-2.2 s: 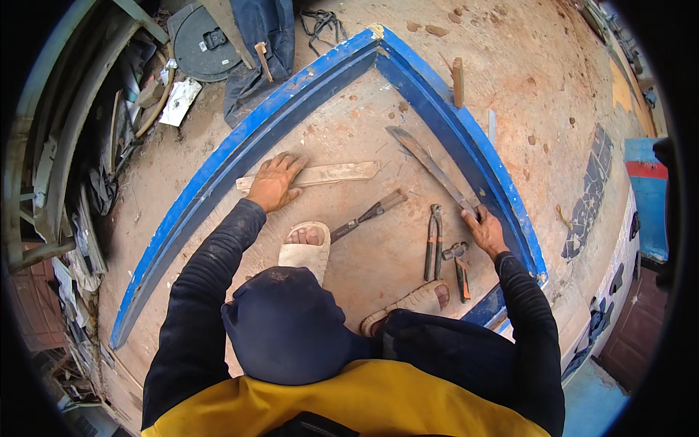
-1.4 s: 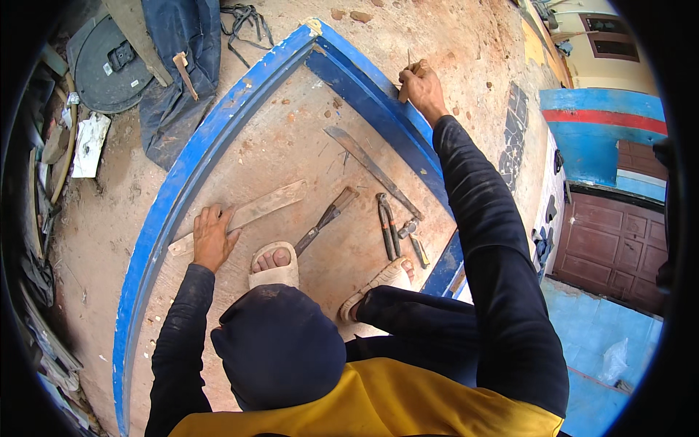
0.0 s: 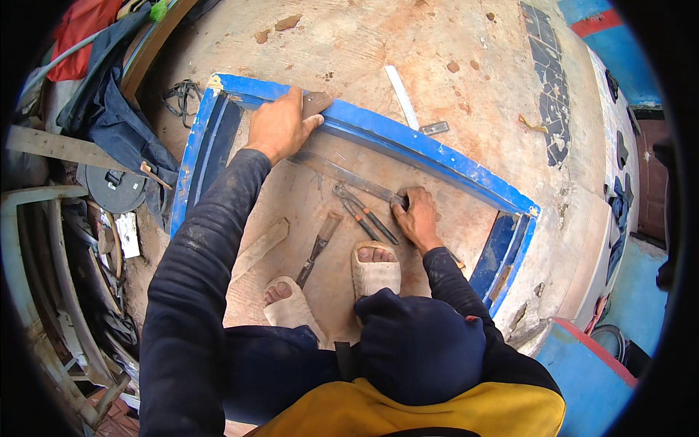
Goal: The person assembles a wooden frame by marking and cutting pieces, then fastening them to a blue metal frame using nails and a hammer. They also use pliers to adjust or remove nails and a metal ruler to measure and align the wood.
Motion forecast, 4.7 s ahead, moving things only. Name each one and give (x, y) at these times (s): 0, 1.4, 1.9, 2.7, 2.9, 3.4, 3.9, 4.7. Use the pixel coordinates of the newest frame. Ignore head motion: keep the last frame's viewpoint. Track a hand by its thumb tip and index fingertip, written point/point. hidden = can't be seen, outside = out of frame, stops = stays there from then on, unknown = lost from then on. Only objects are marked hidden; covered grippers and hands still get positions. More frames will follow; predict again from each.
machete with a long rusty blade: (349, 178) (358, 177) (366, 167) (388, 167) (370, 163) (383, 141) (332, 188) (338, 170)
short wooden block: (312, 105) (315, 111) (320, 106) (314, 113) (316, 114) (295, 42) (207, 190) (220, 233)
hammer with an orange and black handle: (455, 260) (455, 260) (455, 260) (455, 260) (455, 260) hidden hidden (437, 243)
left hand: (319, 121)/(296, 105) (310, 136)/(296, 115) (303, 128)/(296, 108) (317, 136)/(295, 113) (325, 137)/(303, 121) (310, 76)/(294, 52) (183, 196)/(212, 176) (227, 229)/(231, 230)
right hand: (396, 206)/(402, 195) (388, 227)/(385, 248) (404, 221)/(406, 241) (416, 230)/(425, 235) (392, 215)/(403, 219) (404, 179)/(394, 209) (382, 213)/(400, 216) (443, 247)/(454, 234)

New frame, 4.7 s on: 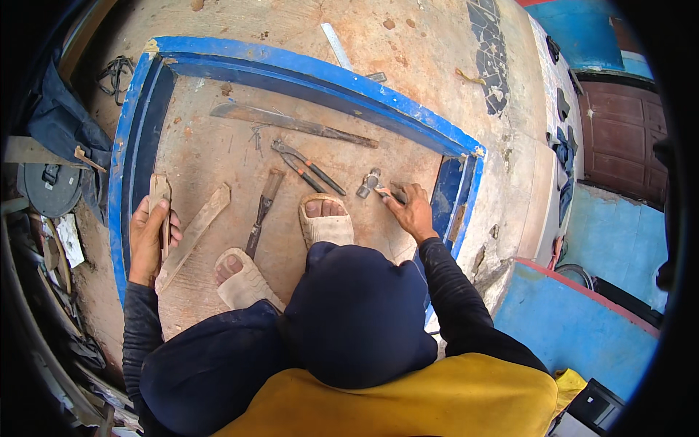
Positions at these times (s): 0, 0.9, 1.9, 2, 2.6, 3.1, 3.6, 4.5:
short wooden block: (159, 210) (200, 178) (232, 78) (231, 77) (234, 76) (227, 76) (211, 125) (192, 259)
hammer with an orange and black handle: (386, 191) (251, 148) (325, 84) (316, 80) (283, 48) (306, 75) (307, 169) (275, 188)
left hand: (166, 199)/(170, 201) (197, 192)/(199, 175) (233, 75)/(238, 74) (233, 77)/(237, 76) (238, 75)/(243, 72) (228, 82)/(230, 77) (194, 186)/(181, 158) (198, 294)/(183, 249)
right hand: (392, 196)/(401, 183) (246, 179)/(248, 147) (322, 100)/(321, 87) (313, 99)/(313, 86) (272, 68)/(280, 54) (302, 101)/(304, 87) (272, 156)/(267, 144) (228, 287)/(240, 275)

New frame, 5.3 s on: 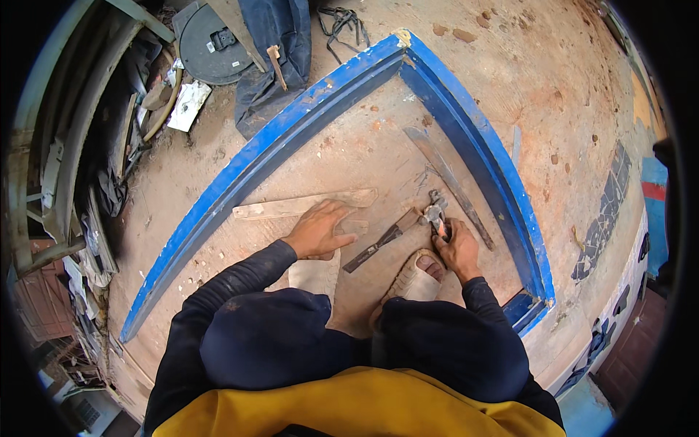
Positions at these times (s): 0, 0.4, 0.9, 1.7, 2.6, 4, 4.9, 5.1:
hammer with an orange and black handle: (440, 222) (401, 236) (398, 230) stops
pincer pliers with black and orange handles: (437, 203) (437, 203) (439, 217) (625, 343) (547, 99) (640, 94) hidden hidden
left hand: (352, 234)/(350, 206) (323, 205)/(325, 184) (315, 180)/(316, 158) (213, 429)/(216, 361) (534, 169)/(519, 194) (508, 251)/(471, 224) (465, 179)/(474, 197) (455, 195)/(434, 225)
right hand: (436, 236)/(446, 222) (425, 238)/(436, 228) (437, 232)/(446, 228) (583, 342)/(558, 330) (527, 149)/(518, 167) (609, 186)/(613, 201) (631, 345)/(587, 333) (607, 347)/(573, 341)

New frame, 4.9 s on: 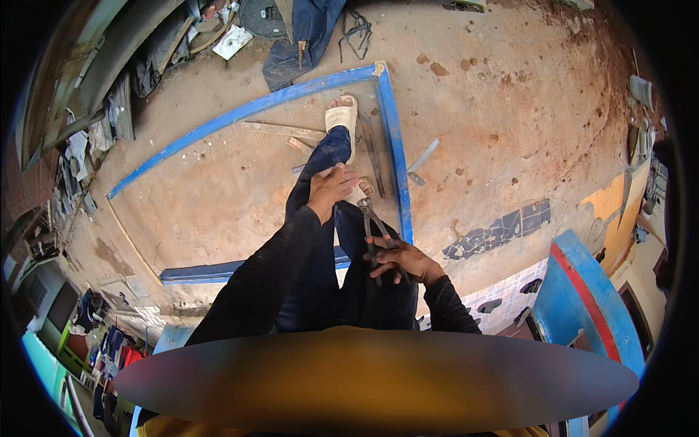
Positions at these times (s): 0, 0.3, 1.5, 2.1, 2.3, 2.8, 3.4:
pincer pliers with black and orange handles: (376, 236) (380, 246) (345, 112) (339, 107) (336, 107) (332, 107) (332, 101)
left hand: (339, 164)/(349, 169) (350, 163)/(342, 169) (249, 200)/(249, 191) (263, 203)/(263, 196) (264, 203)/(263, 194) (262, 203)/(262, 196) (260, 204)/(259, 201)
right hand: (379, 256)/(370, 242) (381, 259)/(371, 247) (335, 110)/(345, 118) (333, 108)/(335, 114) (328, 110)/(330, 115) (324, 109)/(325, 112) (326, 115)/(328, 117)

